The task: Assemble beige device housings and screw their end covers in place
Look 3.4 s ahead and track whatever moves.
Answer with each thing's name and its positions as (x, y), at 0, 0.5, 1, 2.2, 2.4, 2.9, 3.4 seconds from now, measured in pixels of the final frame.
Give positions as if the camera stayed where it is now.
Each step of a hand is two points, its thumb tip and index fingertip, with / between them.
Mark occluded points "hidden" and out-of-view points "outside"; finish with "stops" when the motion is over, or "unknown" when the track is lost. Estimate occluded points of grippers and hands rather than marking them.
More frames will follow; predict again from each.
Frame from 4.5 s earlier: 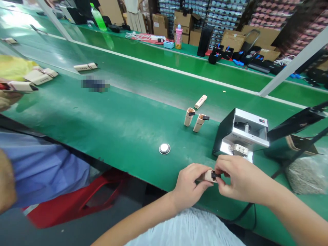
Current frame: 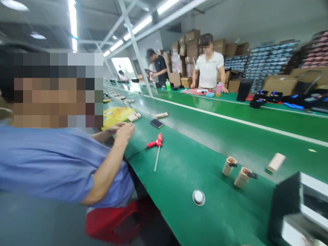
left hand: (244, 243)/(245, 235) outside outside outside outside outside outside

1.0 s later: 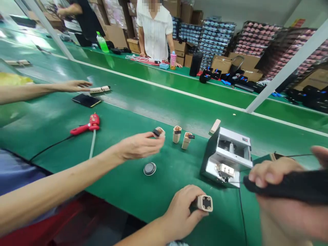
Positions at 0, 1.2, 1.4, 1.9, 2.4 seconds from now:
black electric screwdriver: (292, 186) (274, 155) (273, 156) (292, 167) (301, 162)
right hand: outside/(309, 149) (299, 170)/(255, 137) (294, 170)/(254, 137) (309, 187)/(263, 144) (316, 185)/(268, 143)

